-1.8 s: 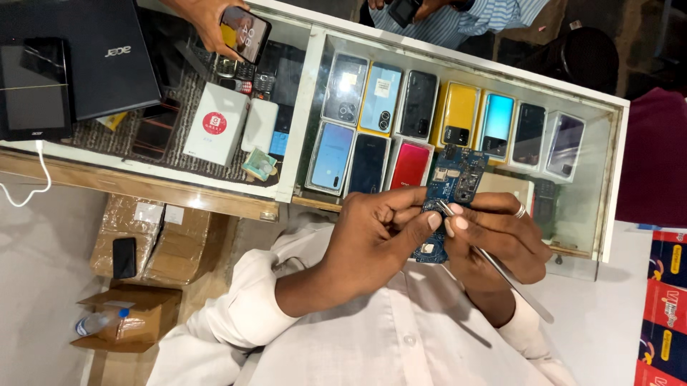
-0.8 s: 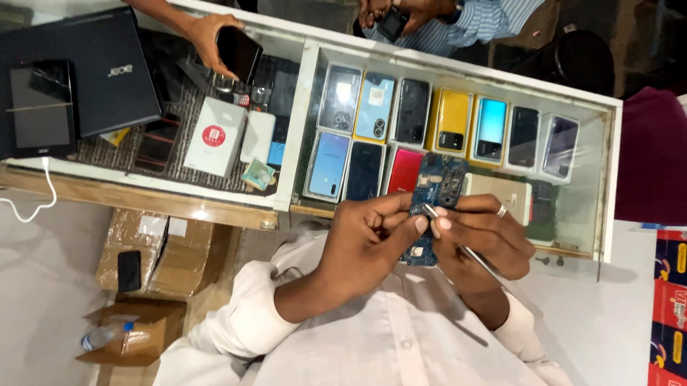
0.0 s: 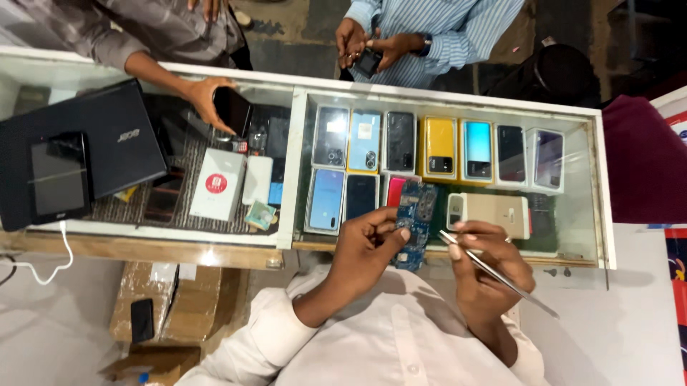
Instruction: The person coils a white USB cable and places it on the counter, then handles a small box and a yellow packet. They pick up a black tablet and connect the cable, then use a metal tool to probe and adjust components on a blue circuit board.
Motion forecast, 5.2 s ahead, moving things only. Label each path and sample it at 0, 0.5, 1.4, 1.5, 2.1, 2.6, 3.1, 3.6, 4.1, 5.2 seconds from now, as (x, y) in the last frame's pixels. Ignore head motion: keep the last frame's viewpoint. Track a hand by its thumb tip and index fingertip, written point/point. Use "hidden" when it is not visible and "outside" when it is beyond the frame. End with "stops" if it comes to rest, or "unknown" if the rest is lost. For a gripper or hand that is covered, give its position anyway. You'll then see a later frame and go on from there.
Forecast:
blue circuit board: (413, 225) (409, 237) (412, 230) (409, 231) (422, 233) (420, 246) (427, 241) (423, 250) (427, 248) (425, 229)
metal tweezers: (496, 273) (469, 241) (469, 224) (464, 226) (495, 230) (481, 235) (485, 232) (482, 243) (495, 253) (525, 247)
left hand: (408, 233)/(413, 213) (403, 237)/(408, 237) (408, 228)/(407, 231) (406, 228)/(406, 232) (420, 235)/(422, 233) (424, 252)/(422, 251) (429, 243)/(427, 242) (413, 253)/(399, 229) (424, 254)/(421, 240) (427, 236)/(426, 212)
right hand: (452, 241)/(466, 234) (425, 243)/(453, 223) (429, 228)/(443, 202) (429, 229)/(444, 207) (460, 232)/(469, 226) (445, 244)/(452, 240) (450, 241)/(454, 236) (444, 248)/(452, 244) (453, 252)/(461, 252) (485, 220)/(496, 223)

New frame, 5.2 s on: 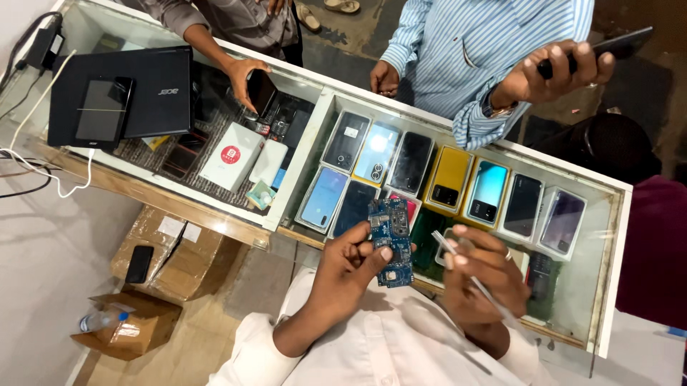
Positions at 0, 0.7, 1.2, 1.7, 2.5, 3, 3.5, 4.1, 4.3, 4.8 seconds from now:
blue circuit board: (391, 242) (383, 232) (385, 247) (383, 237) (382, 241) (389, 252) (401, 250) (399, 248) (404, 247) (406, 248)
metal tweezers: (481, 287) (495, 297) (441, 295) (434, 284) (435, 285) (442, 301) (449, 302) (448, 295) (454, 291) (458, 291)
left hand: (389, 249)/(398, 227) (381, 245)/(388, 215) (380, 261)/(389, 236) (380, 252)/(388, 230) (382, 253)/(390, 239) (386, 264)/(395, 246) (398, 262)/(409, 242) (398, 257)/(407, 236) (400, 257)/(409, 234) (403, 259)/(411, 239)
right hand: (450, 249)/(460, 255) (473, 276)/(483, 267) (402, 258)/(407, 263) (398, 247)/(401, 254) (395, 249)/(402, 253) (402, 258)/(407, 266) (413, 259)/(416, 267) (410, 257)/(413, 263) (413, 254)/(417, 261) (413, 254)/(419, 260)

